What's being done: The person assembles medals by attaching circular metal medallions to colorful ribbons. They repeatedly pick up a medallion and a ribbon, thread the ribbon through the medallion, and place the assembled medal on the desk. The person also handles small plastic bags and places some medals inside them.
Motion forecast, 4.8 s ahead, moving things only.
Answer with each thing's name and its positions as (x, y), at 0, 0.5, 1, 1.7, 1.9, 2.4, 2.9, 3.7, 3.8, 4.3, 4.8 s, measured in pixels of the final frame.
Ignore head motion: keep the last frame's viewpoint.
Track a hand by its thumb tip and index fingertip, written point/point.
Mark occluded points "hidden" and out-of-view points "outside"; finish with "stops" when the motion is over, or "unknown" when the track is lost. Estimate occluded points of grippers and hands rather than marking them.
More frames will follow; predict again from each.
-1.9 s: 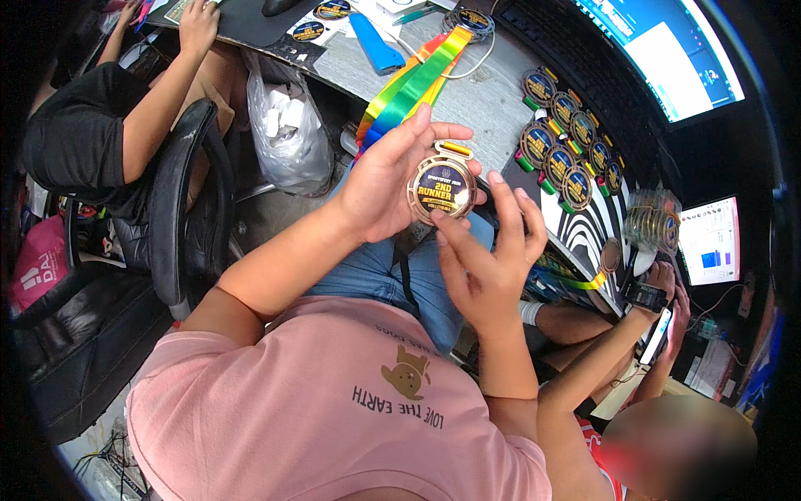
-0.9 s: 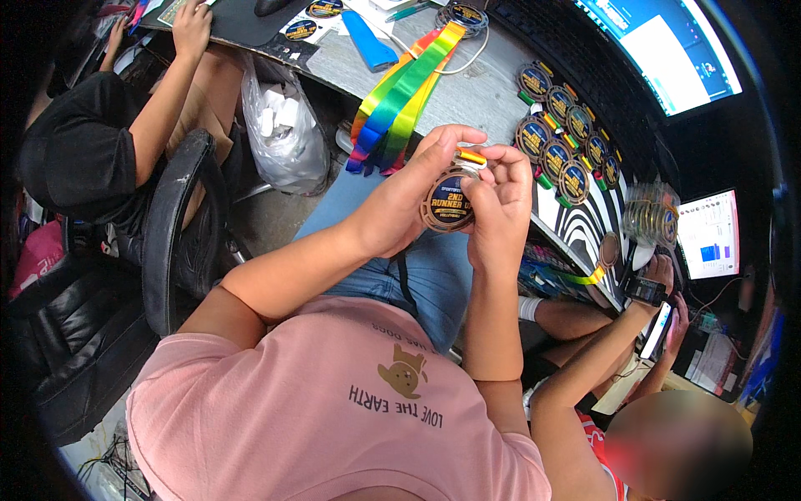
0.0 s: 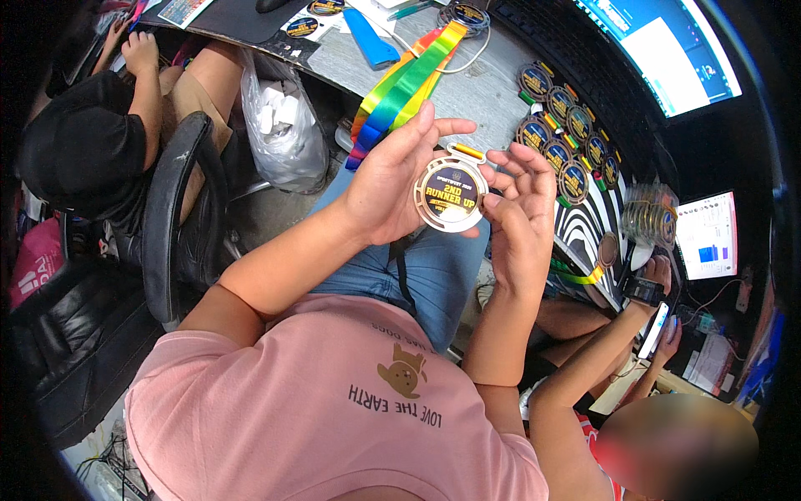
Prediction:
bronze 2nd runner-up medal with rainbow ribbon: (451, 194) (458, 195) (455, 193) (452, 186) (453, 174) (457, 169) (454, 187) (446, 221) (443, 228) (457, 236) (408, 231)
left hand: (418, 100)/(478, 131) (438, 125)/(478, 123) (438, 125)/(477, 121) (415, 96)/(468, 115) (413, 96)/(463, 104) (460, 169)/(473, 140) (433, 140)/(469, 132) (491, 194)/(490, 156) (486, 219)/(481, 181) (455, 251)/(457, 230) (388, 235)/(399, 226)
right hand: (480, 198)/(513, 147) (456, 181)/(483, 146) (462, 171)/(483, 144) (499, 183)/(516, 155) (493, 190)/(501, 176) (445, 181)/(479, 166) (469, 180)/(489, 184) (527, 197)/(464, 180) (515, 200)/(441, 181) (476, 228)/(499, 212) (611, 360)/(622, 339)

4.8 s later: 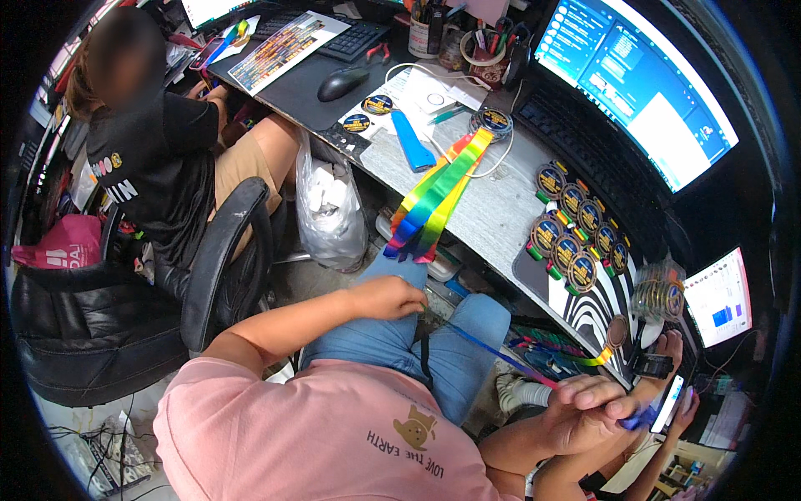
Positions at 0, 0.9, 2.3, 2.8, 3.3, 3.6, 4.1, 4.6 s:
bronze 2nd runner-up medal with rainbow ribbon: (432, 313) (484, 285) (466, 285) (475, 320) (464, 304) (465, 300) (478, 318) (471, 307)
left hand: (416, 317)/(425, 310) (491, 263)/(475, 287) (481, 288)/(472, 293) (514, 337)/(544, 305) (545, 277)/(565, 247) (539, 261)/(558, 224) (526, 239)/(552, 206) (530, 259)/(557, 212)
right hand: (596, 418)/(607, 400) (599, 331)/(606, 327) (575, 300)/(581, 303) (485, 300)/(487, 288) (461, 303)/(471, 287) (465, 294)/(474, 281) (485, 303)/(489, 294) (479, 309)/(482, 305)

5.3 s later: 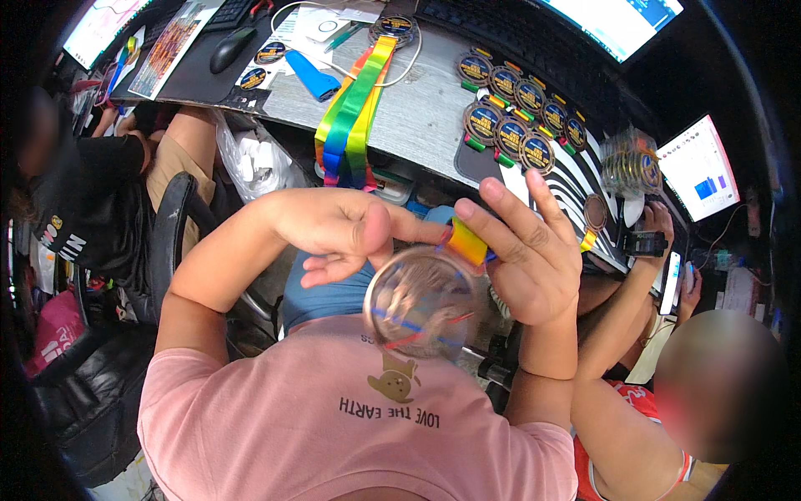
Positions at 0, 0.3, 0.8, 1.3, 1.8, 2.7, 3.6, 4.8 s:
bronze 2nd runner-up medal with rainbow ribbon: (423, 304) (434, 259) (446, 210) (452, 210) (574, 183) (559, 167) stops
plain bronze medal with rainbow ribbon: (596, 212) (596, 212) (596, 212) (596, 212) (596, 212) (596, 212) (596, 212) (513, 233)
left hand: (399, 232)/(427, 238) (432, 261)/(459, 204) (439, 223)/(457, 164) (439, 217)/(459, 173) (511, 244)/(539, 213) (522, 222)/(532, 175) (477, 260)/(485, 211) (468, 255)/(463, 274)
right hand: (494, 243)/(477, 229) (490, 227)/(480, 209) (463, 206)/(496, 155) (468, 202)/(488, 161) (578, 182)/(591, 171) (561, 163)/(571, 154) (610, 207)/(620, 208) (482, 274)/(539, 189)

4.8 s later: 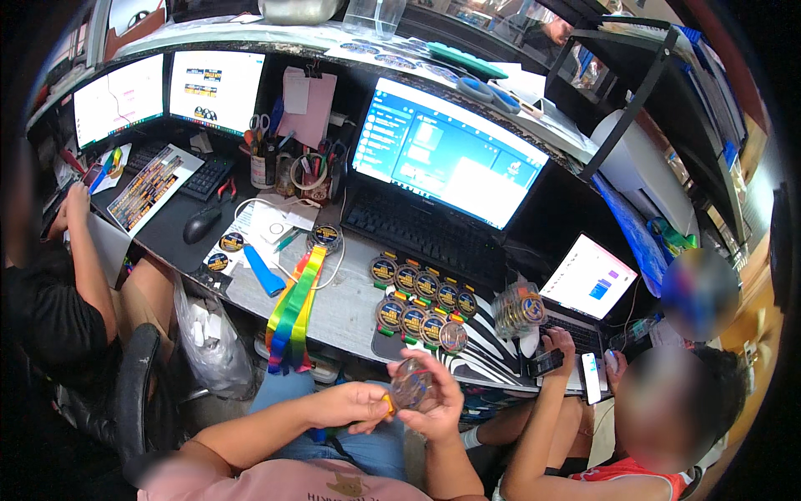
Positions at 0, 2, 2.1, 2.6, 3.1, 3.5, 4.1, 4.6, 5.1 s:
plain bronze medal with rainbow ribbon: (413, 387) (290, 419) (281, 425) (333, 435) (339, 421) (347, 402) (338, 408) (336, 400) (343, 385)
left hand: (388, 408)/(388, 422) (304, 436)/(327, 401) (294, 437)/(309, 415) (342, 430)/(350, 440) (342, 414)/(344, 430) (348, 384)/(351, 411) (357, 364)/(365, 390) (361, 362)/(367, 388) (362, 354)/(372, 381)
right hand: (399, 417)/(427, 357) (359, 442)/(363, 440) (367, 438)/(367, 432) (365, 439)/(364, 432) (415, 442)/(398, 409) (442, 374)/(427, 370) (353, 397)/(376, 395) (373, 388)/(379, 386) (365, 389)/(382, 389)

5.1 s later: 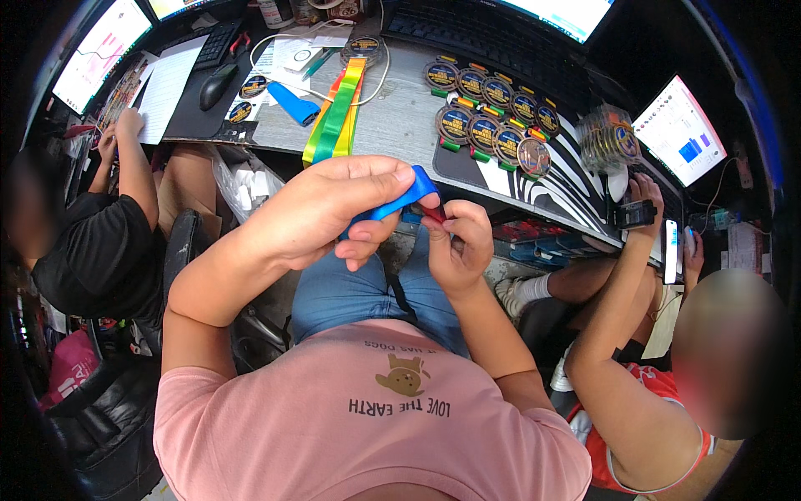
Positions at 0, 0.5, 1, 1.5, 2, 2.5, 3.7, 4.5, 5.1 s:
plain bronze medal with rainbow ribbon: (388, 215) (386, 231) (400, 247) (390, 240) (402, 236) (392, 246) (427, 202) (511, 219) (511, 233)
left hand: (410, 165)/(427, 207) (419, 180)/(431, 212) (415, 185)/(435, 139) (432, 177)/(451, 139) (395, 163)/(414, 119) (366, 281)/(424, 202) (412, 191)/(416, 149) unknown
right hand: (425, 220)/(445, 220) (432, 208)/(428, 201) (415, 218)/(411, 208) (392, 236)/(399, 215) (402, 236)/(404, 224) (405, 245)/(398, 234) (431, 187)/(447, 136) (517, 215)/(518, 191) (519, 230)/(517, 206)

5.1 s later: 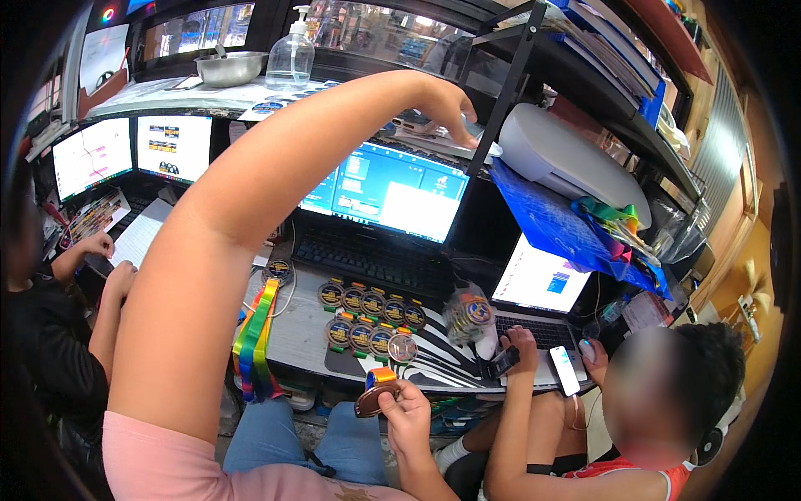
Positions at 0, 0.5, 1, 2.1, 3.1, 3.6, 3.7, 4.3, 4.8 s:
flat teal tray: hidden (369, 94) (329, 78) (299, 80) (299, 80) (299, 80) (299, 80) (299, 80) hidden
clear plastic bags: (461, 138) (452, 129) (452, 129) (452, 129) (456, 129) (435, 87) (436, 86) (434, 86) (449, 126)
left hand: (468, 147)/(468, 117) (436, 99)/(410, 79) (361, 62)/(363, 57) (354, 144)/(411, 116) (451, 145)/(446, 123) (420, 92)/(417, 84) (418, 93)/(419, 85) (424, 90)/(421, 73) (408, 137)/(398, 124)

